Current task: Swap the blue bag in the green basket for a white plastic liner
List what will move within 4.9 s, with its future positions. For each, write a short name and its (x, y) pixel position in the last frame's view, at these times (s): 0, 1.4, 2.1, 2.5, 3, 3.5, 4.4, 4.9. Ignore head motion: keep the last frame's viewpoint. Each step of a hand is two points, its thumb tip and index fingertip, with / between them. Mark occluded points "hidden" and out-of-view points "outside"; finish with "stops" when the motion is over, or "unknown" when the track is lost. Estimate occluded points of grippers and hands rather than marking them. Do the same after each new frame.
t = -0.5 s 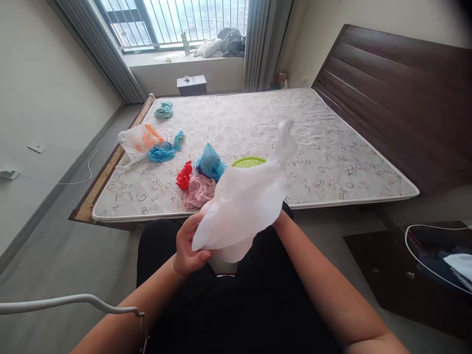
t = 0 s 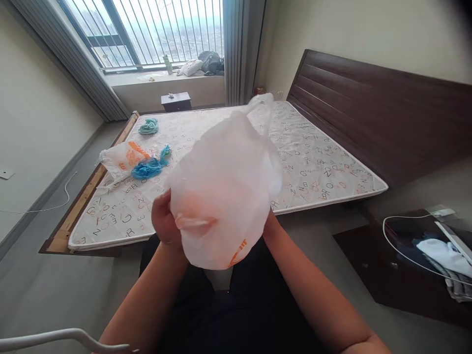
white plastic bag with orange print: (223, 192) (241, 186) (241, 187) (236, 193) (237, 195) (237, 190) (229, 209) (227, 211)
green plastic basket: (237, 195) (237, 195) (237, 195) (237, 195) (237, 195) (237, 196) (230, 214) (228, 213)
left hand: (174, 187)/(189, 189) (231, 207)/(233, 192) (231, 205)/(231, 205) (218, 198)/(215, 203) (213, 201)/(215, 205) (226, 199)/(222, 188) (205, 190)/(209, 193) unknown
right hand: (251, 192)/(246, 182) (250, 204)/(246, 197) (245, 211)/(240, 203) (250, 215)/(246, 216) (249, 211)/(251, 215) (252, 199)/(261, 186) (247, 194)/(247, 185) (242, 200)/(240, 195)

